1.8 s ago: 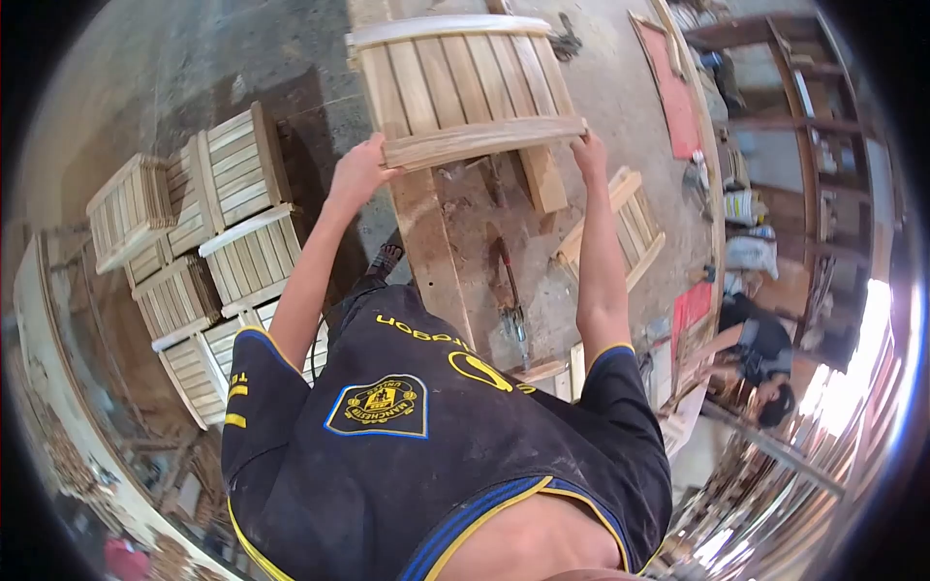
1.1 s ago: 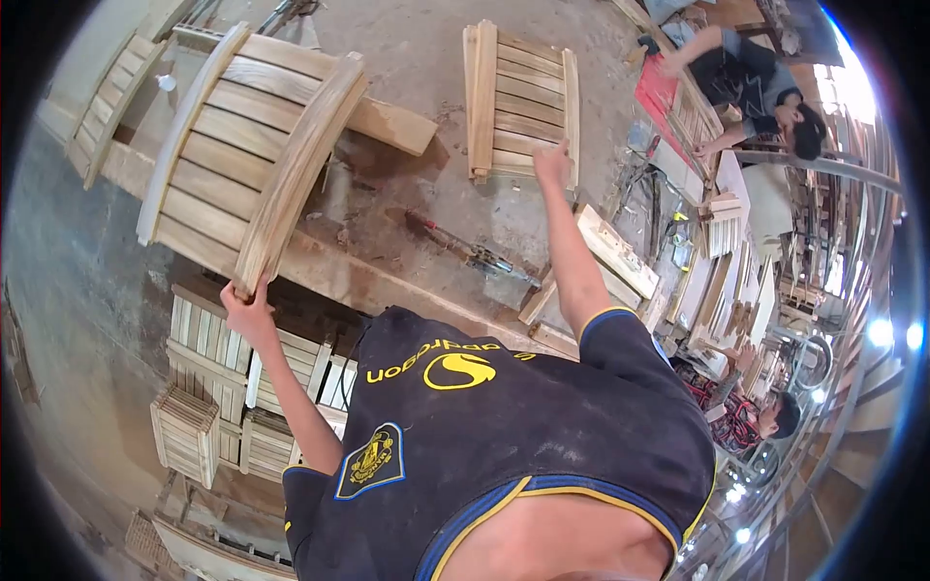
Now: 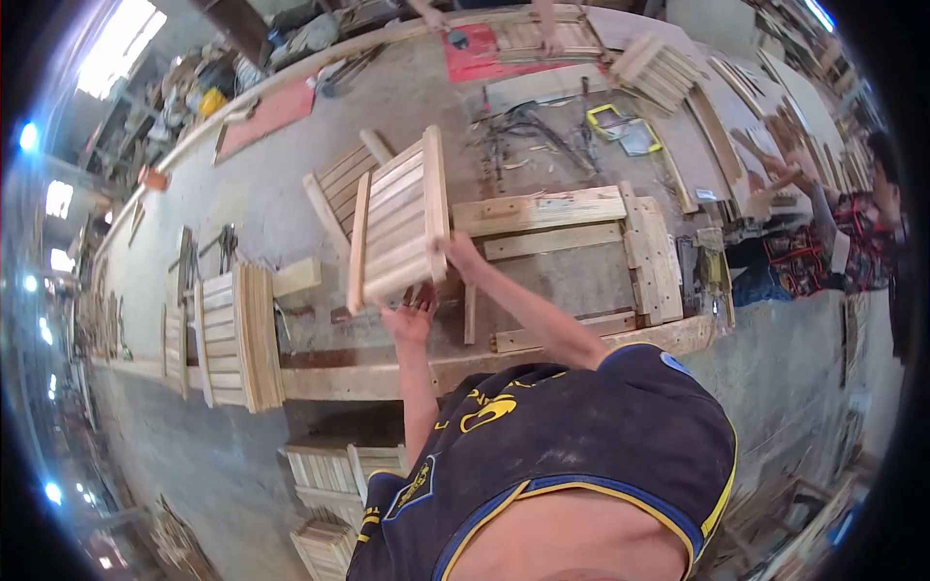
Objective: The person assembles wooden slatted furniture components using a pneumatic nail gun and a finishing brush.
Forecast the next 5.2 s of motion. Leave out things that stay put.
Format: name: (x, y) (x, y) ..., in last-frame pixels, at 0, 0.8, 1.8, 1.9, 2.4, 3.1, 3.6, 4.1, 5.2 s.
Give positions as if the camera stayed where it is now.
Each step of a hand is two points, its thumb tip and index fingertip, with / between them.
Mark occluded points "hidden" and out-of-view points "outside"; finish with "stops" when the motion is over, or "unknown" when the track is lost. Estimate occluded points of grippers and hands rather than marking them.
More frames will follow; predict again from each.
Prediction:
slatted wooden panel with pinkish rail: (398, 222) (543, 279) (548, 288) (540, 293) (535, 296) (548, 295) stops
pneumatic nail gun: (712, 276) (712, 276) (712, 276) (712, 276) (712, 276) (712, 276) (712, 276) (712, 276) (661, 244)
metal toggle clamp with red handle: (399, 315) (399, 315) (399, 315) (399, 315) (453, 302) (480, 227) (501, 169) hidden (449, 300)
metal toggle clamp with red and black handle: (491, 145) hidden hidden hidden hidden (495, 137) (522, 123) (533, 112) hidden
metal toggle clamp with red and black handle: (589, 142) hidden hidden hidden hidden (579, 96) (589, 132) (595, 160) hidden
thick wooden clamping beam: (538, 211) (538, 211) (538, 211) (538, 211) (538, 211) (538, 211) (552, 199) (556, 190) (540, 221)
short wooden spacer strip: (469, 312) (459, 290) (478, 300) stops
left hand: (376, 296)/(404, 283) (457, 262)/(464, 276) (391, 303)/(380, 305) (353, 300)/(348, 309) (430, 297)/(430, 306) (490, 94)/(471, 84) (484, 118)/(498, 129) (491, 138)/(501, 150) (441, 285)/(434, 292)
right hand: (435, 248)/(434, 249) (570, 329)/(573, 321) (587, 318)/(593, 315) (588, 318)/(593, 314) (586, 320)/(591, 316) (592, 81)/(590, 85) (580, 132)/(585, 139) (612, 153)/(612, 153) (662, 235)/(662, 241)

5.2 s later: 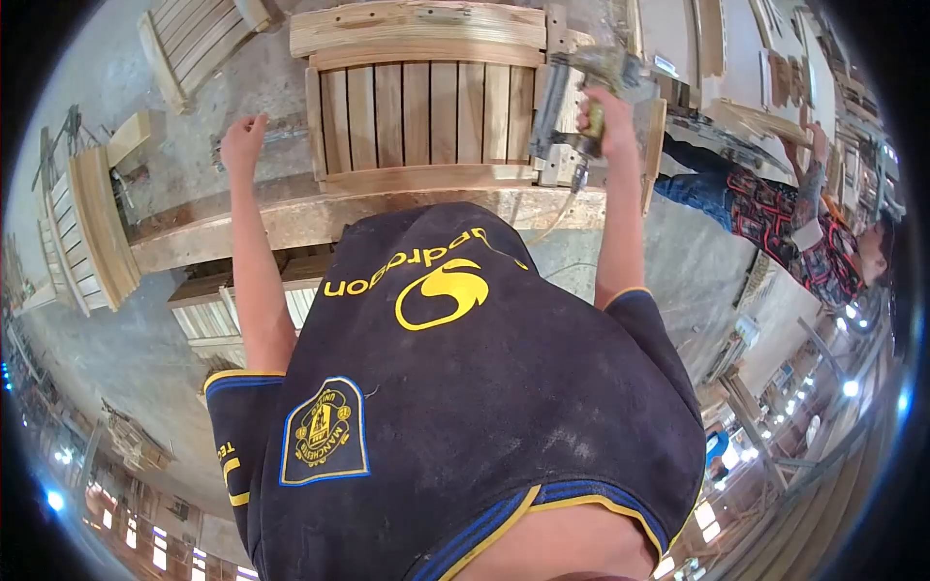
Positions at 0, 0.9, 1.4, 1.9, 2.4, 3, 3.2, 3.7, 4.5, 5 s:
pneumatic nail gun: (584, 102) (503, 79) (414, 65) (352, 67) (343, 124) (337, 211) (358, 211) (406, 202) (527, 192) (538, 193)
metal toggle clamp with red handle: (269, 138) (256, 143) (235, 152) (226, 156) hidden hidden hidden hidden (244, 152) (251, 148)
left hand: (265, 116)/(260, 124) (261, 111)/(256, 114) (258, 111)/(256, 114) (251, 108)/(249, 110) (241, 113)/(248, 119) (235, 116)/(245, 124) (235, 114)/(243, 124) (234, 112)/(239, 126) (236, 113)/(241, 127) (243, 110)/(246, 111)
right hand: (591, 91)/(588, 96) (501, 72)/(502, 80) (410, 66)/(419, 72) (348, 72)/(359, 72) (349, 142)/(364, 131) (362, 222)/(359, 194) (385, 221)/(376, 190) (438, 220)/(427, 187) (537, 217)/(540, 194) (549, 217)/(552, 194)

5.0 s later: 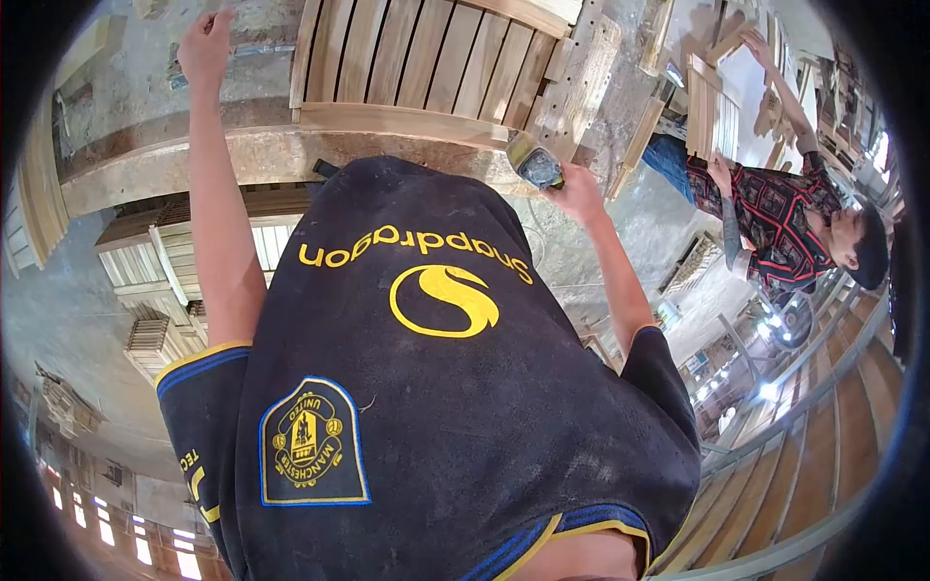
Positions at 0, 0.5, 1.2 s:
pneumatic nail gun: (536, 163) (596, 150) (619, 134)
metal toggle clamp with red handle: (225, 58) (229, 57) (258, 40)
right hand: (542, 188)/(549, 166) (583, 166)/(593, 160) (618, 131)/(634, 128)

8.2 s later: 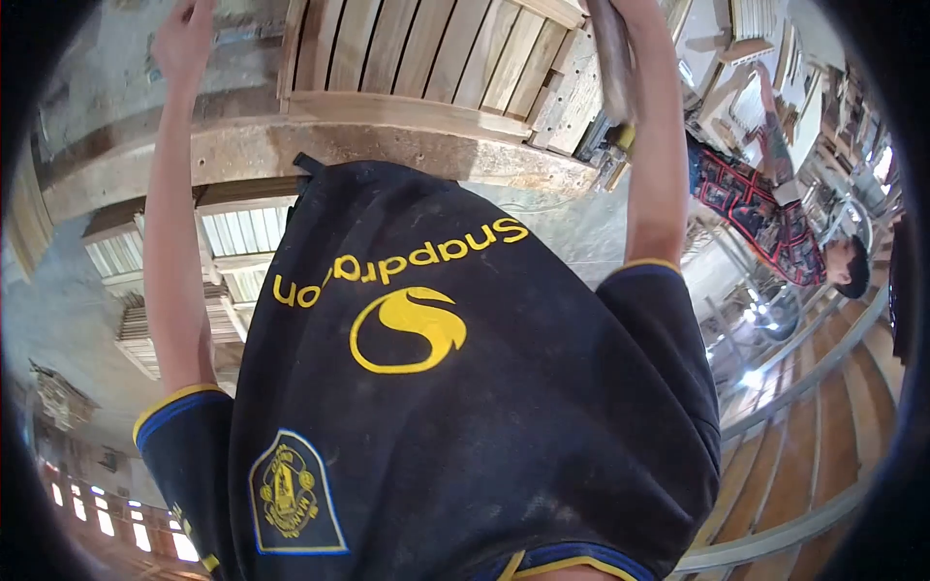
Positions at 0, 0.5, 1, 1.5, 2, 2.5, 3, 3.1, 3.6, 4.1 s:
slatted wooden panel with pinkish rail: (424, 51) (424, 51) (424, 51) (424, 51) (415, 33) (425, 31) (419, 38) (422, 37) (424, 35) (460, 8)
metal toggle clamp with red handle: (225, 41) (157, 58) stops
long rusty metal lever: (613, 58) outside outside outside stops

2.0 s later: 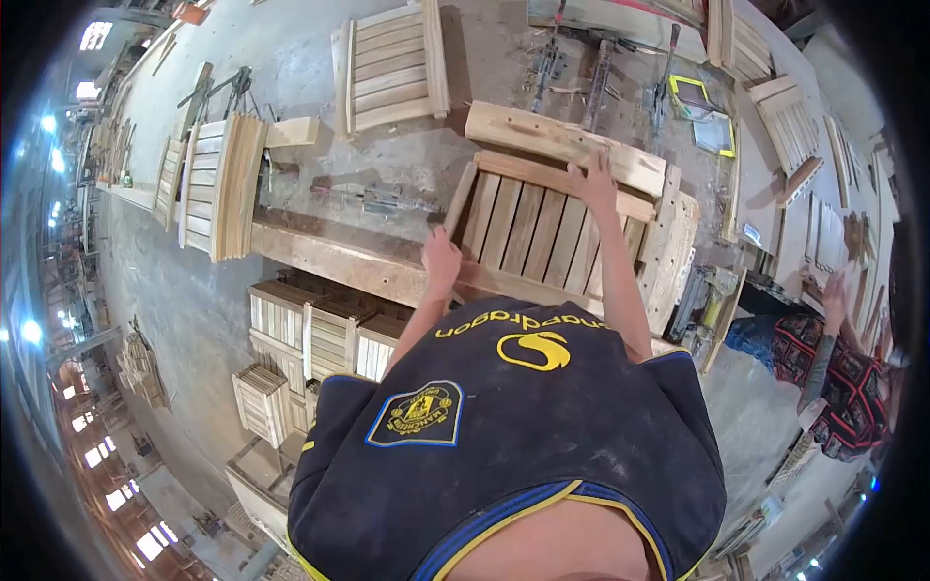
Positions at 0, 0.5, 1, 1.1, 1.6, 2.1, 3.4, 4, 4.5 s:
slatted wooden panel with pinkish rail: (541, 232) (548, 232) (544, 237) (546, 236) (546, 234) (556, 211) (182, 214) (193, 201) (200, 196)
left hand: (451, 243)/(444, 233) (484, 243)/(471, 223) (477, 249)/(466, 224) (477, 249)/(466, 224) (482, 235)/(465, 225) (487, 234)/(478, 227) (189, 254)/(200, 266) (217, 258)/(211, 261) (216, 254)/(211, 260)
right hand: (574, 167)/(600, 149) (584, 297)/(593, 294) (586, 291)/(591, 289) (586, 293)/(590, 289) (593, 286)/(598, 282) (617, 271)/(621, 269) (211, 121)/(217, 103) (239, 111)/(228, 112) (236, 112)/(227, 109)

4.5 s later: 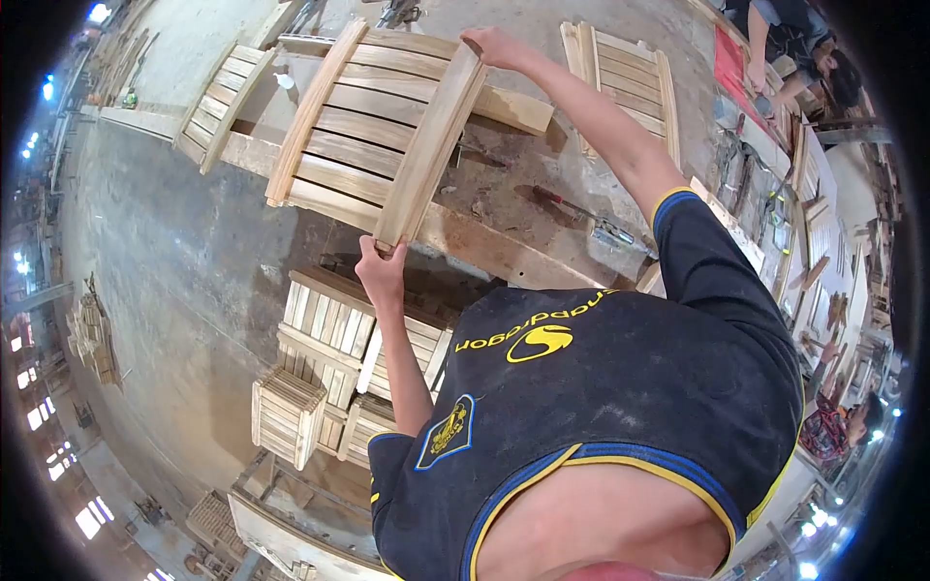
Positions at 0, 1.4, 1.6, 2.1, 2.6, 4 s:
slatted wooden panel with tan rails: (628, 94) (628, 94) (628, 94) (630, 103) (677, 139) (716, 299)
left hand: (403, 238)/(382, 244) (654, 185)/(643, 271) (651, 197)/(640, 240) (564, 272)/(568, 277) (588, 228)/(588, 234) (669, 273)/(665, 256)
right hand: (476, 48)/(459, 36) (672, 199)/(666, 181) (639, 199)/(635, 192) (641, 154)/(635, 160) (708, 173)/(708, 171) (708, 331)/(710, 330)

